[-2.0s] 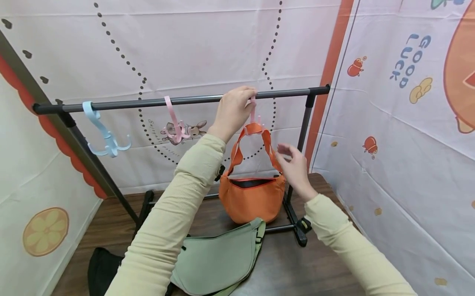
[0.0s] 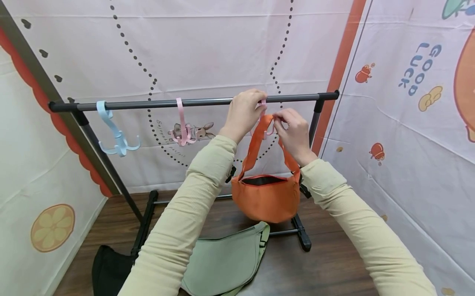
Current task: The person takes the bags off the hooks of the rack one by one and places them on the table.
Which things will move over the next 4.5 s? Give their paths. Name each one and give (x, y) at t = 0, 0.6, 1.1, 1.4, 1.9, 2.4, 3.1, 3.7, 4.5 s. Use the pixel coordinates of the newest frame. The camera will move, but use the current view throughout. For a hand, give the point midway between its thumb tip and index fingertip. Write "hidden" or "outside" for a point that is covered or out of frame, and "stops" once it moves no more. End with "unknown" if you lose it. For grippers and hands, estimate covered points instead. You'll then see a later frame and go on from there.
orange shoulder bag: (266, 198) (261, 199) (261, 201) (261, 216) (253, 222) (249, 226) (253, 230) (248, 221) (246, 237)
left hand: (264, 101) (263, 100) (255, 100) (239, 111) (221, 173) (212, 224) (226, 243) (215, 241) (201, 247)
right hand: (273, 115) (270, 116) (274, 108) (274, 105) (270, 102) (266, 107) (262, 117) (265, 128) (265, 174)

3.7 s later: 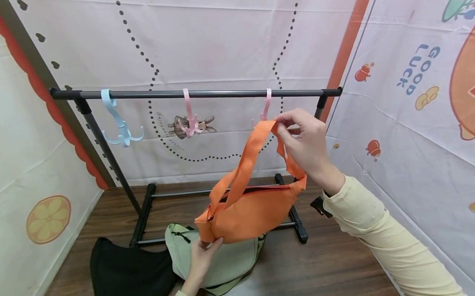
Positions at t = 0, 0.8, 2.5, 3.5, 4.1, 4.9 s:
orange shoulder bag: (251, 213) (246, 230) (241, 226) (294, 241) (302, 247) hidden
left hand: (217, 233) (203, 239) (203, 243) (255, 248) (272, 253) unknown
right hand: (274, 122) (268, 168) (279, 226) (334, 247) (339, 249) unknown

